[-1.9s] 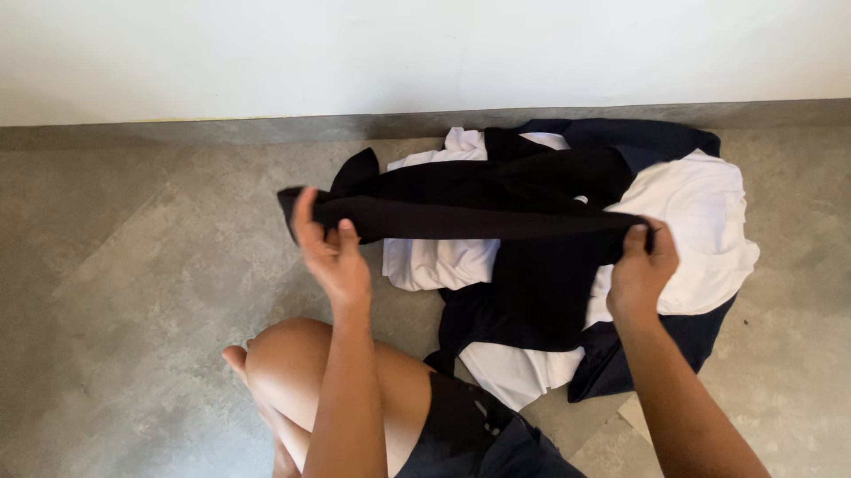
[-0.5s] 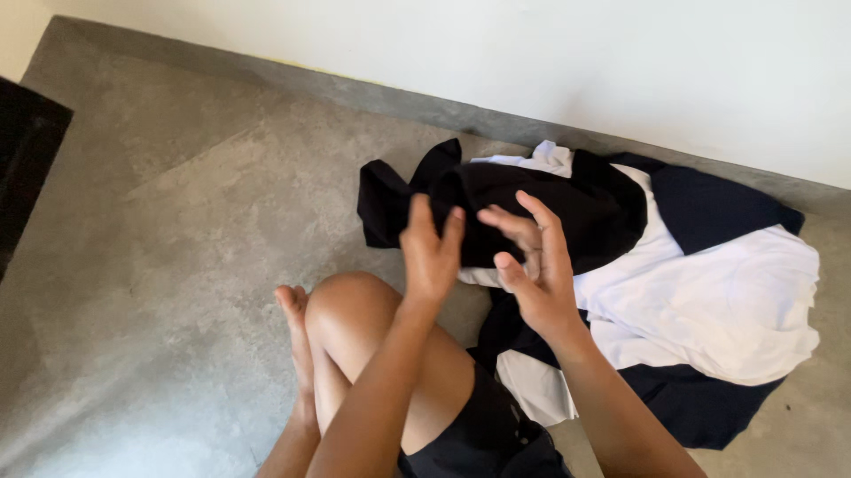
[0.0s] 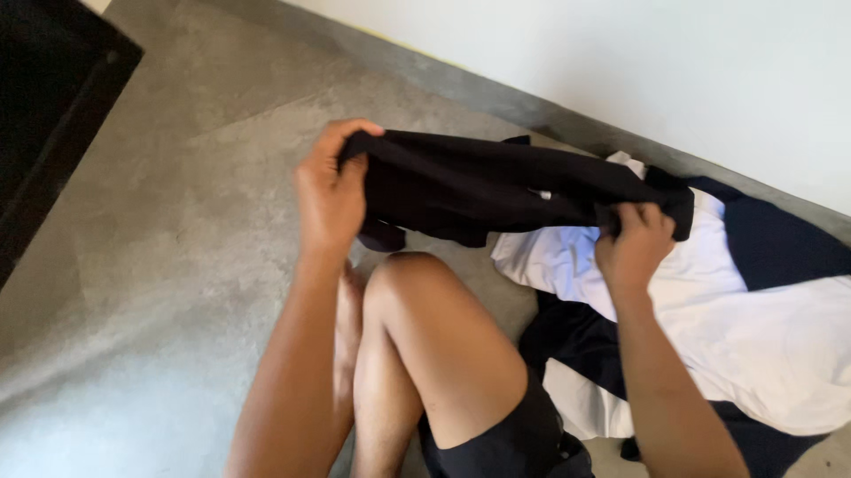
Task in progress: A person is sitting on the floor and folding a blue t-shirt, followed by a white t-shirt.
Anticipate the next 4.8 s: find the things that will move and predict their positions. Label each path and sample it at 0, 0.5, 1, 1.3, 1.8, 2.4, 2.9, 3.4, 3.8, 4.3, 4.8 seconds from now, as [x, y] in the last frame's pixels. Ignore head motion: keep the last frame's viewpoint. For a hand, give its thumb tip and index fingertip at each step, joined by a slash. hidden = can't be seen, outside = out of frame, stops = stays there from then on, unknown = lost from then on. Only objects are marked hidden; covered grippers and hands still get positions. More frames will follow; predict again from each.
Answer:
black t-shirt: [492, 186] [301, 220] [130, 377] [133, 409] [104, 404] [129, 404] [118, 402] [128, 410] [156, 406] [177, 388] [161, 375]
left hand: [361, 153]/[380, 128] [148, 302]/[145, 289] outside outside outside outside outside outside outside outside outside
right hand: [606, 234]/[613, 214] [393, 93]/[373, 94] [21, 285]/outside [11, 435]/outside [245, 329]/[244, 283] [69, 307]/[50, 283] [214, 359]/[176, 361] [245, 363]/[215, 336] [280, 348]/[287, 335] [245, 273]/[235, 268] [287, 321]/[233, 283]

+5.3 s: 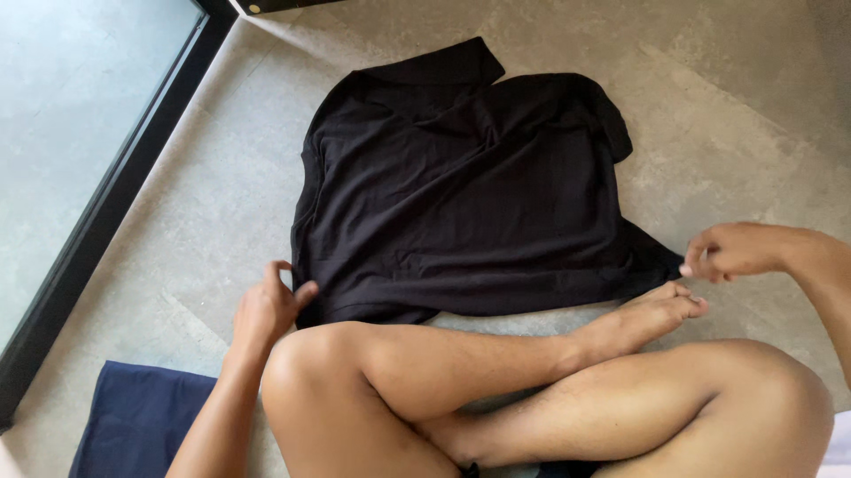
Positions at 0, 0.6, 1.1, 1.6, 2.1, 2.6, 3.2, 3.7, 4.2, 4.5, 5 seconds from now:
black t-shirt: [465, 199] [469, 199] [479, 198] [470, 194] [466, 198] [463, 199] [464, 181] [468, 175] [473, 189] [474, 206] [479, 201]
left hand: [313, 285]/[288, 273] [299, 186]/[287, 194] [312, 243]/[276, 223] [330, 325]/[337, 293] [327, 325]/[324, 322] [313, 330]/[322, 320] [314, 284]/[290, 244] [315, 298]/[280, 257] [292, 285]/[284, 256] [291, 247]/[283, 231] [301, 171]/[288, 173]
right hand: [706, 272]/[693, 279] [636, 205]/[636, 191] [659, 231]/[673, 186] [667, 273]/[660, 246] [663, 258]/[650, 255] [707, 280]/[662, 268] [669, 219]/[710, 172] [653, 230]/[678, 209] [706, 224]/[708, 219] [711, 213]/[705, 209] [654, 142]/[662, 124]

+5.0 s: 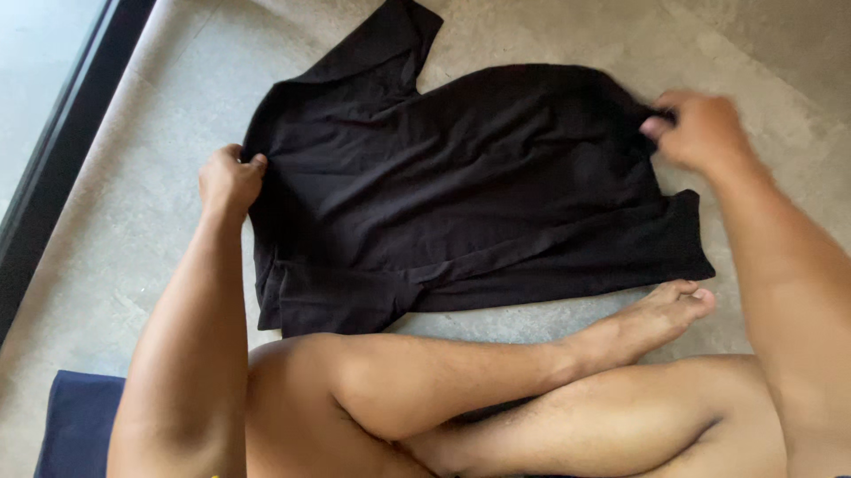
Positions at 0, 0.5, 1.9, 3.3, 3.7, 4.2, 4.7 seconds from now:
black t-shirt: [459, 189] [466, 193] [464, 181] [474, 175] [475, 180] [471, 178] [474, 185]
left hand: [262, 158]/[248, 159] [269, 230]/[240, 210] [280, 271]/[275, 233] [267, 245]/[227, 208] [275, 295]/[263, 295] [274, 309]/[255, 282] [261, 241]/[240, 228]
right hand: [647, 126]/[657, 105] [655, 195]/[692, 166] [663, 212]/[663, 181] [662, 209]/[672, 190] [683, 209]/[690, 205] [678, 262]/[700, 190] [690, 195]/[708, 179]

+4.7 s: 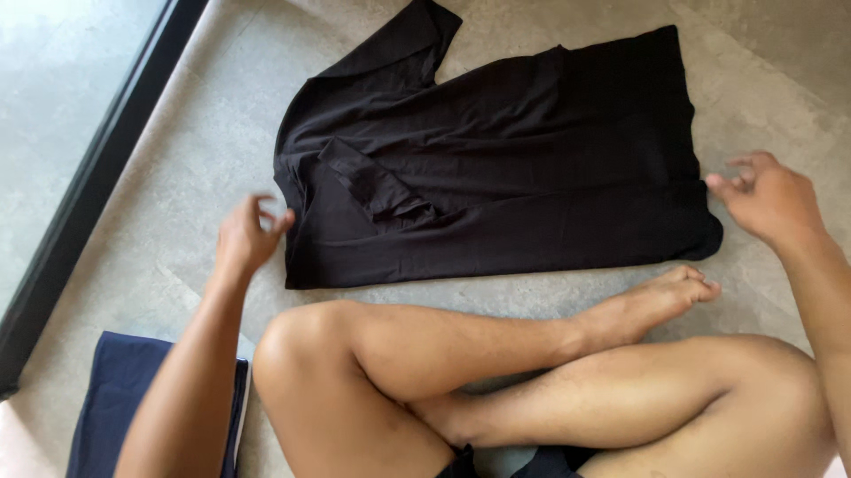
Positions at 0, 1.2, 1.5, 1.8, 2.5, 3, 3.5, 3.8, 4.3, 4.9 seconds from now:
black t-shirt: [495, 170] [501, 134] [500, 132] [489, 133] [470, 137] [469, 135] [469, 137] [473, 137] [467, 133] [443, 141]
left hand: [290, 213]/[271, 201] [316, 252]/[295, 234] [293, 249]/[287, 248] [300, 248]/[284, 237] [291, 245]/[277, 253] [279, 241]/[267, 251] [282, 239]/[272, 252] [282, 239]/[271, 252] [279, 240]/[266, 249] [277, 242]/[260, 244]
right hand: [712, 180]/[731, 166] [699, 194]/[720, 195] [707, 203]/[727, 191] [667, 191]/[691, 138] [358, 149]/[350, 130] [379, 101]/[367, 82] [403, 120]/[396, 90] [398, 126]/[413, 87] [385, 108]/[390, 83] [354, 210]/[327, 201]

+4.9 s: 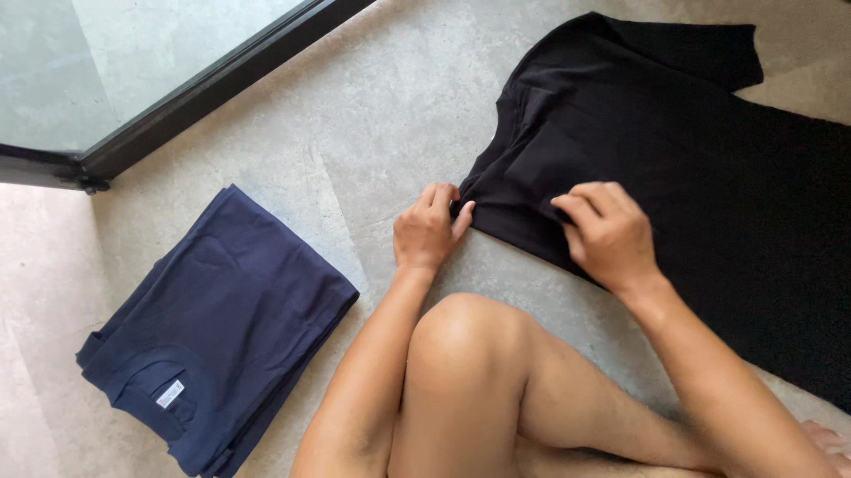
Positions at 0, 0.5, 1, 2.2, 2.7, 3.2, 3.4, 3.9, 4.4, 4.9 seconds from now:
black t-shirt: [698, 206] [700, 213] [704, 212] [710, 205] [720, 217] [725, 212] [732, 208] [728, 216] [723, 229] [716, 243]
left hand: [471, 207]/[455, 199] [472, 205]/[455, 187] [484, 216]/[478, 204] [490, 211]/[490, 202] [489, 214]/[492, 200] [491, 209]/[476, 180] [491, 207]/[472, 195] [469, 206]/[462, 210] [480, 213]/[467, 182] [462, 228]/[467, 197]
right hand: [569, 221]/[560, 202] [567, 243]/[563, 236] [551, 253]/[558, 235] [630, 249]/[618, 222] [637, 325]/[609, 288] outside outside outside [839, 427]/[848, 412] [832, 442]/outside

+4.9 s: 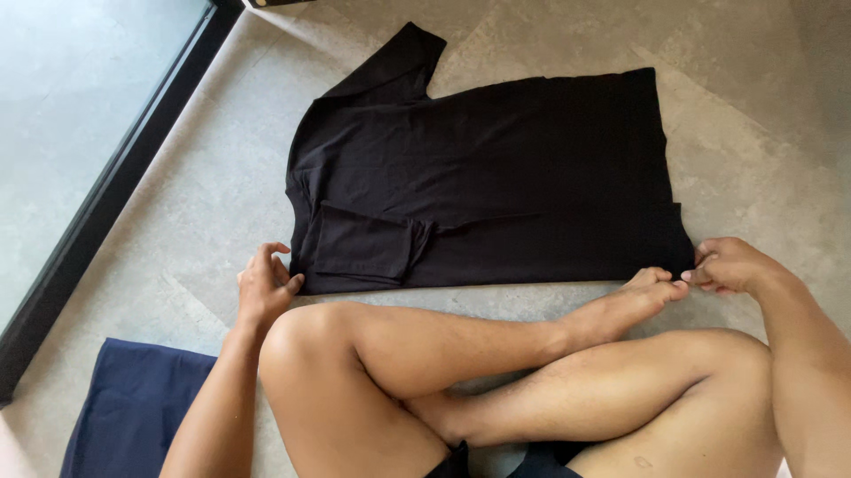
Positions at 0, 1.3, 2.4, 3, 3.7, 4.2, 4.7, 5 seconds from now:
black t-shirt: [485, 186] [496, 178] [486, 186] [487, 203] [489, 211] [490, 207] stops
left hand: [297, 281]/[286, 256] [365, 100]/[344, 59] [308, 113]/[300, 102] [319, 211]/[326, 204] [305, 157]/[295, 160] [350, 178]/[327, 176] [335, 221]/[329, 203] [344, 227]/[331, 198]
right hand: [684, 278]/[697, 274] [647, 99]/[631, 61] [677, 119]/[683, 119] [671, 194]/[662, 189] [664, 170]/[676, 177] [639, 197]/[656, 171] [641, 179]/[647, 179] [635, 195]/[645, 182]

